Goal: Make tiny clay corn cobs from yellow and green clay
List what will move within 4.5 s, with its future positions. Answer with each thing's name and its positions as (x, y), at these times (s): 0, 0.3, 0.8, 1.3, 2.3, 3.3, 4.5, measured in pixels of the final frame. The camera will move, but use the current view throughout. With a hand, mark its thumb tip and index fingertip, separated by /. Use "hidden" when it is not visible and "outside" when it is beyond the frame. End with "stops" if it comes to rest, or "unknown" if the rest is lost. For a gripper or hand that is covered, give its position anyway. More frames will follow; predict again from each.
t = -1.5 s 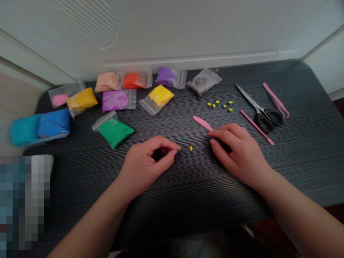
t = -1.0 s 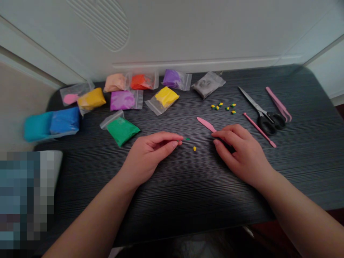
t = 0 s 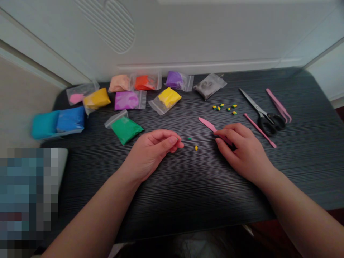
left hand: (177, 139)/(179, 141) (178, 144)/(177, 141) (187, 154)/(187, 153) (197, 167)/(195, 161) (166, 130)/(168, 136) stops
right hand: (219, 142)/(214, 135) (219, 142)/(214, 134) (220, 141)/(215, 134) (220, 146)/(214, 139) (205, 175)/(194, 164) (207, 173)/(196, 162) (204, 178)/(193, 164)

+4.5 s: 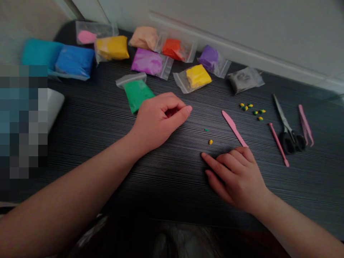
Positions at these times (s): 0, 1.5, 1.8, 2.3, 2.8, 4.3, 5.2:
right hand: (210, 175)/(202, 157) (218, 168)/(208, 156) (217, 169)/(208, 158) (216, 171)/(205, 159) (216, 173)/(205, 160) (214, 171)/(205, 160) unknown

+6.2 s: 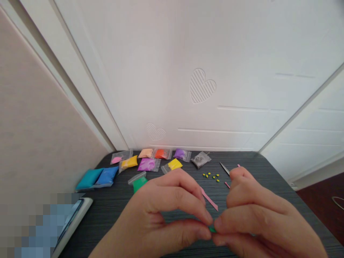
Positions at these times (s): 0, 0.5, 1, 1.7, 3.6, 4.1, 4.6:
small green clay piece: (212, 229) (215, 234) (219, 243) (221, 238) (224, 254) outside (236, 254)
left hand: (203, 234)/(215, 229) (206, 234)/(214, 235) (205, 241)/(216, 243) (205, 240)/(217, 236) unknown
right hand: (218, 233)/(219, 233) (221, 254)/(222, 230) (223, 252)/(223, 246) (224, 232)/(225, 247) outside/(224, 231) outside/(225, 249) outside/(223, 248)

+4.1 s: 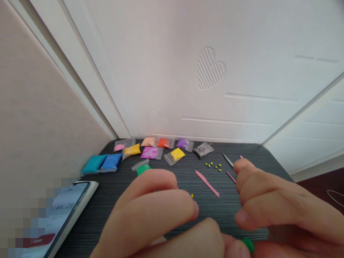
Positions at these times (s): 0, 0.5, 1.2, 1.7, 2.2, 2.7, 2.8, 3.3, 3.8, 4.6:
small green clay piece: (248, 245) (250, 235) (199, 203) (201, 205) (200, 207) (201, 205) (202, 204) (201, 201) (200, 200) (202, 197)
right hand: outside/(241, 229) outside/(238, 229) (204, 207)/(201, 205) (209, 210)/(202, 203) (208, 211)/(202, 207) (208, 210)/(202, 205) (208, 211)/(203, 205) (205, 205)/(202, 201) (203, 202)/(201, 200) (204, 202)/(202, 197)

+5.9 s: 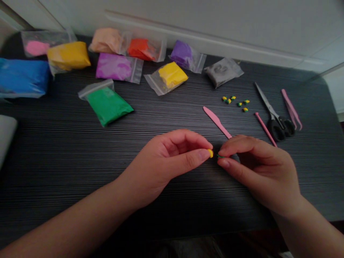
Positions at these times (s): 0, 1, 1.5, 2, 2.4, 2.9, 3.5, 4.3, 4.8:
small green clay piece: (219, 156) (215, 164) (218, 162) (218, 160) (219, 156) (218, 157) stops
small yellow clay oval: (211, 153) (212, 161) (214, 160) (213, 158) (214, 157) (214, 157) (217, 159) (216, 161) (214, 158)
left hand: (209, 155)/(212, 150) (211, 161)/(215, 156) (213, 166)/(223, 156) (212, 161)/(218, 156) (213, 163)/(216, 155) stops
right hand: (220, 165)/(219, 158) (219, 173)/(218, 166) (220, 171)/(220, 163) (221, 167)/(223, 160) (222, 166)/(224, 161) (221, 167)/(220, 163) (220, 170)/(219, 163) (221, 169)/(222, 163) (220, 166)/(219, 165)

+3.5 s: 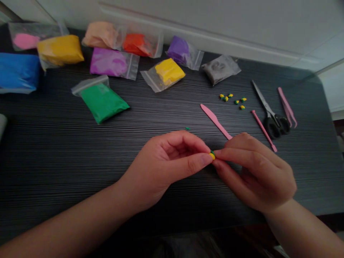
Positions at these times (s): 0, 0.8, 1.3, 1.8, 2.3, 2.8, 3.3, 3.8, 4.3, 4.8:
left hand: (210, 161)/(210, 154) (208, 161)/(209, 155) (208, 161)/(210, 153) (205, 163)/(210, 155) (198, 161)/(208, 156) (196, 161)/(201, 157) (198, 162)/(202, 157) (200, 162)/(208, 159) (205, 162)/(209, 160) (203, 160)/(208, 158)
right hand: (216, 166)/(215, 160) (217, 166)/(217, 159) (216, 163)/(215, 161) (216, 166)/(215, 159) (216, 166)/(215, 159) (217, 162)/(216, 156) (218, 164)/(215, 157) (217, 168)/(214, 162) (218, 165)/(209, 152) (219, 164)/(216, 157)

